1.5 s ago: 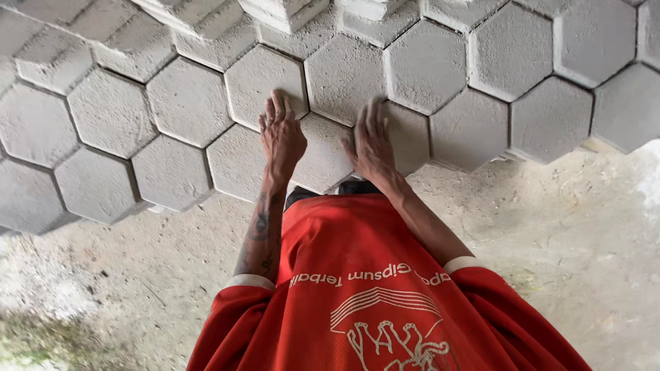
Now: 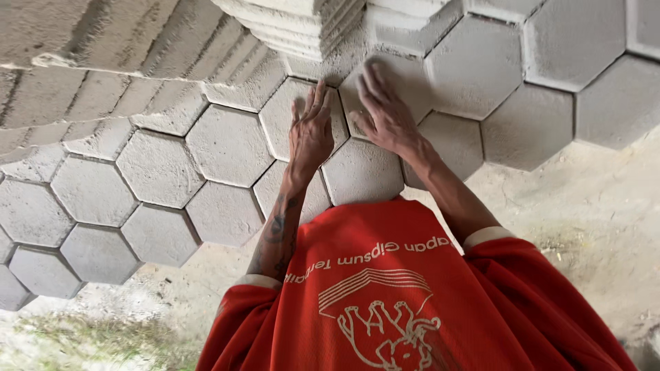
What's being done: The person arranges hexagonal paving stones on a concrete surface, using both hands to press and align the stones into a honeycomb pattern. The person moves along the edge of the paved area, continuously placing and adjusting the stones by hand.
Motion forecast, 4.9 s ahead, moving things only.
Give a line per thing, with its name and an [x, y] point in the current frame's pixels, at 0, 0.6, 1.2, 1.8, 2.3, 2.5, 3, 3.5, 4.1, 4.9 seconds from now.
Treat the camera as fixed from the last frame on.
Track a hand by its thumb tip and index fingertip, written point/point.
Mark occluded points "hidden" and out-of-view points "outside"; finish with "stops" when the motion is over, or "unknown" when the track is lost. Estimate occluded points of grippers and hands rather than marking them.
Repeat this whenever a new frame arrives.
left hand: [326, 113]/[331, 90] [321, 113]/[329, 93] [290, 125]/[293, 106] [306, 121]/[311, 100] [313, 95]/[290, 70] [287, 113]/[267, 92] [260, 136]/[242, 117] [243, 150]/[229, 130] [287, 128]/[278, 105] [252, 120]/[216, 102]
right hand: [352, 111]/[358, 73] [356, 122]/[362, 90] [327, 68]/[331, 32] [344, 94]/[339, 72] [347, 107]/[351, 83] [323, 101]/[336, 71] [280, 119]/[297, 80] [238, 128]/[229, 105] [297, 113]/[294, 94] [318, 88]/[350, 56]

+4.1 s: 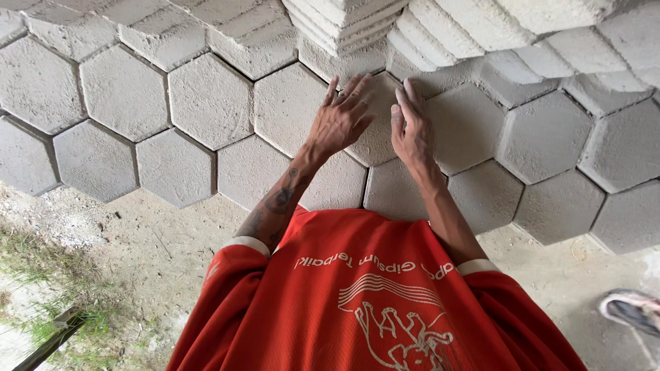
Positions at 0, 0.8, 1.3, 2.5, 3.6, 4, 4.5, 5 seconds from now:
left hand: [374, 117]/[376, 92] [340, 95]/[318, 62] [357, 103]/[353, 75] [364, 105]/[360, 78] [398, 188]/[402, 162] [404, 216]/[416, 194] [454, 200]/[463, 177] [474, 196]/[472, 175]
right hand: [395, 107]/[398, 88] [419, 93]/[462, 78] [394, 122]/[420, 85] [439, 113]/[462, 90] [431, 219]/[445, 201] [451, 239]/[465, 223] [537, 184]/[587, 178] [572, 186]/[607, 167]

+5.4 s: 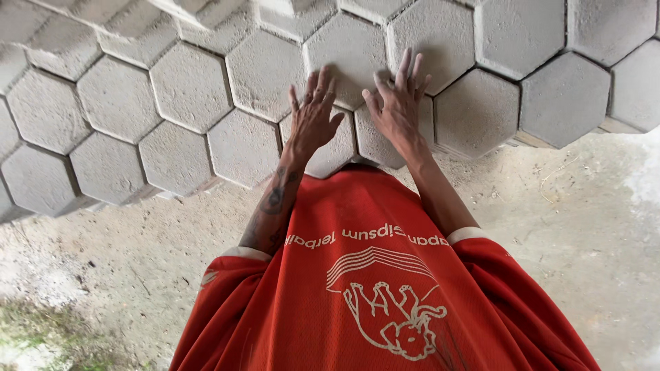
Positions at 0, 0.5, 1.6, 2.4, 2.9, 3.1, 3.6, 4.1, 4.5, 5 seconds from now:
left hand: [343, 116]/[335, 76] [323, 92]/[301, 44] [303, 79]/[305, 53] [281, 131]/[260, 102] [289, 148]/[269, 120] [269, 144]/[246, 109] [222, 140]/[202, 102] [201, 125]/[181, 95] [172, 84]/[163, 58] [158, 74]/[153, 52]
right hand: [366, 89]/[372, 75] [340, 71]/[352, 38] [330, 96]/[343, 56] [295, 123]/[308, 84] [293, 132]/[311, 95] [287, 129]/[307, 96] [276, 115]/[307, 93] [214, 115]/[236, 87] [203, 45]/[220, 15] [181, 42]/[194, 20]

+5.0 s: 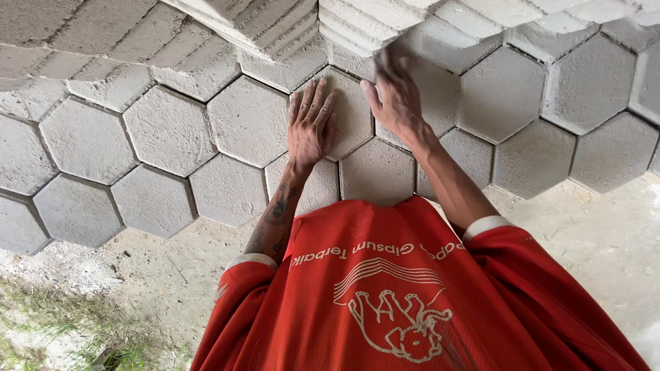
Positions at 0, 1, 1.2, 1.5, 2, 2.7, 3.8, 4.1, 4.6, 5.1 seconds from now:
left hand: [334, 114]/[333, 91] [340, 151]/[330, 122] [328, 155]/[313, 130] [297, 174]/[281, 147] [259, 178]/[250, 148] [238, 134]/[229, 105] [239, 87]/[231, 60] [232, 108]/[215, 75] [184, 124]/[172, 101] [177, 119]/[170, 99]
right hand: [364, 81]/[373, 54] [355, 155]/[372, 122] [359, 162]/[380, 131] [318, 169]/[347, 139] [279, 170]/[304, 145] [287, 75]/[295, 47] [269, 113]/[278, 91] [249, 111]/[272, 81] [198, 95]/[205, 62] [209, 75]/[213, 41]

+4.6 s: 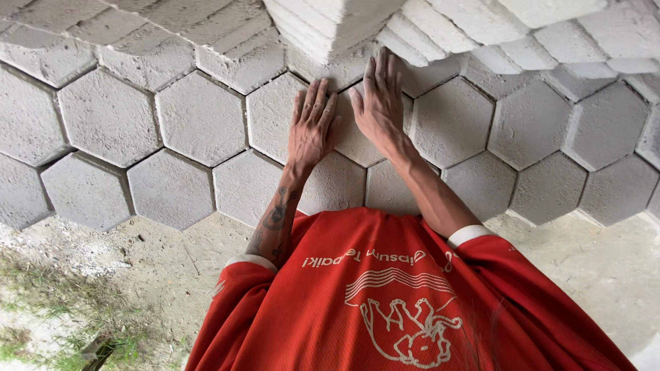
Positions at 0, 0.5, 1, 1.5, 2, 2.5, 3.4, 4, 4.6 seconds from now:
left hand: [340, 115]/[336, 92] [336, 110]/[334, 90] [339, 110]/[337, 90] [340, 119]/[340, 101] [346, 168]/[350, 148] [336, 203]/[328, 181] [283, 190]/[284, 166] [301, 163]/[302, 136] [298, 133]/[310, 112]
right hand: [354, 89]/[373, 57] [365, 70]/[381, 37] [368, 65]/[376, 52] [373, 146]/[389, 120] [392, 164]/[411, 136] [370, 178]/[390, 148] [340, 172]/[374, 153] [361, 159]/[396, 144] [351, 137]/[378, 118]

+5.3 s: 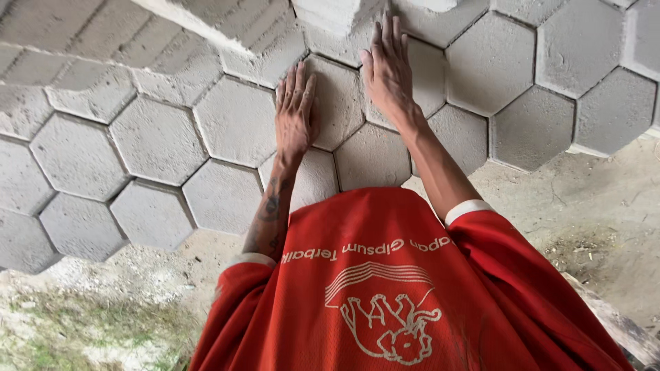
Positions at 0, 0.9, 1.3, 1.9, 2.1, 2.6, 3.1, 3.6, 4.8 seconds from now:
left hand: [313, 99]/[312, 74] [310, 96]/[309, 70] [310, 94]/[310, 69] [364, 123]/[360, 90] [314, 84]/[301, 57] [315, 101]/[304, 76] [326, 102]/[313, 77] [326, 103]/[312, 78] [304, 149]/[257, 129]
right hand: [369, 51]/[377, 22] [339, 66]/[351, 33] [352, 49]/[371, 15] [388, 74]/[380, 58] [390, 78]/[381, 64] [363, 100]/[358, 90] [358, 110]/[358, 106] [354, 116]/[364, 102] [335, 159]/[349, 126]

